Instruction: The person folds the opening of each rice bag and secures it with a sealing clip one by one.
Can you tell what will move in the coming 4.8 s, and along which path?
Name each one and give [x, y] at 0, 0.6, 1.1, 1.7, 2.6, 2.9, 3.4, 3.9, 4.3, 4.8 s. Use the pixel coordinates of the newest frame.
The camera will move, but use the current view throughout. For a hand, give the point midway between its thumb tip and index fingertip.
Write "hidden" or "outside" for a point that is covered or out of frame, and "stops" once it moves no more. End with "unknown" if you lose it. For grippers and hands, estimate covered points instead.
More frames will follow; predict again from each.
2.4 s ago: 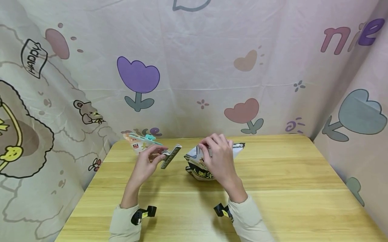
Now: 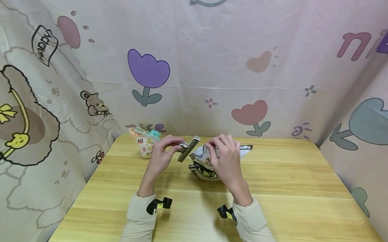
gray sealing clip: [188, 147] [191, 148] [196, 150] [196, 149] [201, 149] [200, 148] [201, 148] [202, 146] [204, 145] [216, 143]
left hand: [179, 144] [181, 146] [186, 148] [186, 148] [191, 147] [190, 147] [192, 146] [192, 146] [203, 145] [212, 144]
right hand: [202, 145] [202, 145] [204, 146] [213, 147] [211, 146] [211, 146] [212, 147] [225, 146] [228, 148] [225, 146]

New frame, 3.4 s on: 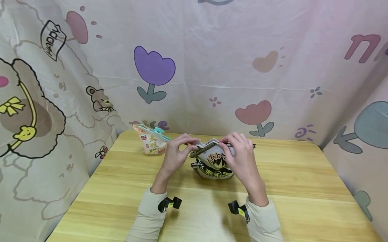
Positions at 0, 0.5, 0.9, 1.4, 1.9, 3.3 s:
gray sealing clip: [205, 147] [206, 144] [208, 144] [220, 142] [217, 129] [203, 114]
white rice bag with black and gold label: [216, 162] [217, 161] [218, 161] [221, 160] [217, 153] [203, 136]
left hand: [195, 144] [195, 144] [207, 143] [216, 143] [211, 129] [196, 113]
right hand: [216, 145] [229, 145] [232, 147] [229, 145] [223, 129] [206, 113]

